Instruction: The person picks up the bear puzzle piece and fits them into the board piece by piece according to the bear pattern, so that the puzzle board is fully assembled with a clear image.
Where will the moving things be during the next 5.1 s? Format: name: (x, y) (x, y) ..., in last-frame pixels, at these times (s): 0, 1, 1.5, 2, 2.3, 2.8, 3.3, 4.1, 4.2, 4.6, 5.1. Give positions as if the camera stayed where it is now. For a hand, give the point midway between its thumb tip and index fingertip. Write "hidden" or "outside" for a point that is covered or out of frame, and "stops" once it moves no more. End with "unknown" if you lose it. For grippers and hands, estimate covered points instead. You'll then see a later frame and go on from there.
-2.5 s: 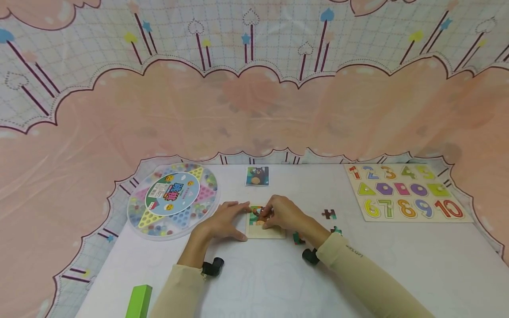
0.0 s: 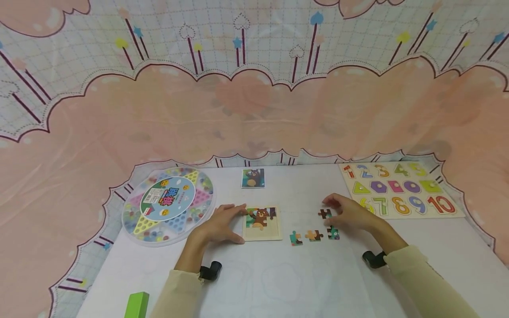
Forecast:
dark brown and green puzzle piece: (325, 213) (325, 214) (325, 214) (317, 210) (305, 208) (279, 212) (272, 218) stops
right hand: (317, 211) (319, 216) (318, 216) (314, 211) (302, 209) (278, 214) (265, 221) stops

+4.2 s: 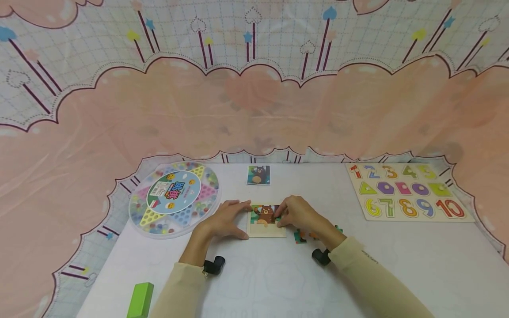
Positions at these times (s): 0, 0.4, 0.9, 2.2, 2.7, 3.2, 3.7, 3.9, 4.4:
teal and tan corner puzzle piece: (300, 237) (300, 237) (300, 237) (300, 237) (300, 237) (300, 237) (300, 237) (300, 234) (297, 227)
right hand: (271, 221) (271, 221) (270, 221) (293, 238) (294, 241) (294, 241) (295, 240) (295, 238) (292, 230)

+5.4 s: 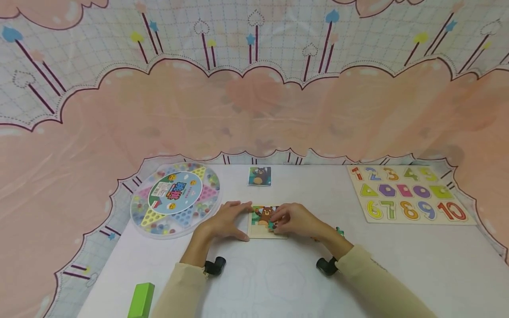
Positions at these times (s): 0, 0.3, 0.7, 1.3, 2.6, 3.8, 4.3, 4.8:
teal and tan corner puzzle piece: (273, 226) (262, 226) (257, 227) stops
right hand: (266, 227) (256, 227) (252, 229) (250, 231) (251, 229) (297, 216) (313, 233) (312, 239)

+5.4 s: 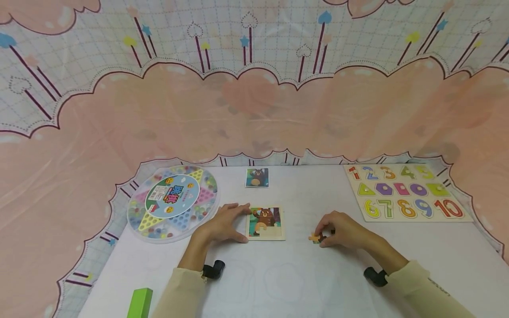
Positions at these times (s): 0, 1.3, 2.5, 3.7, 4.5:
tan and brown belly puzzle piece: (317, 238) (297, 222) (264, 229) stops
right hand: (311, 241) (293, 224) (259, 231) stops

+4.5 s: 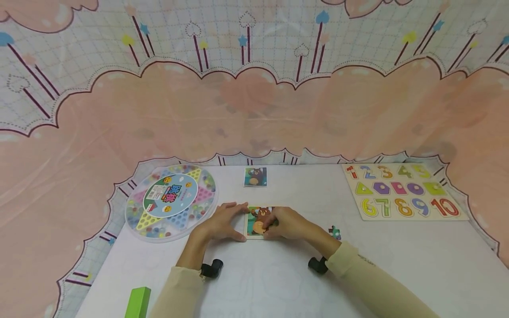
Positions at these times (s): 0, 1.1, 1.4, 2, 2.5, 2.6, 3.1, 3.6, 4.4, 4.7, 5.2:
teal and blue corner puzzle piece: (335, 233) (335, 233) (335, 233) (336, 233) (335, 234) (335, 234) (335, 231) (319, 225) (279, 228) (274, 227) (274, 228)
right hand: (258, 233) (314, 224) (327, 231) (327, 233) (325, 236) (325, 236) (326, 233) (312, 227) (272, 227) (266, 225) (266, 228)

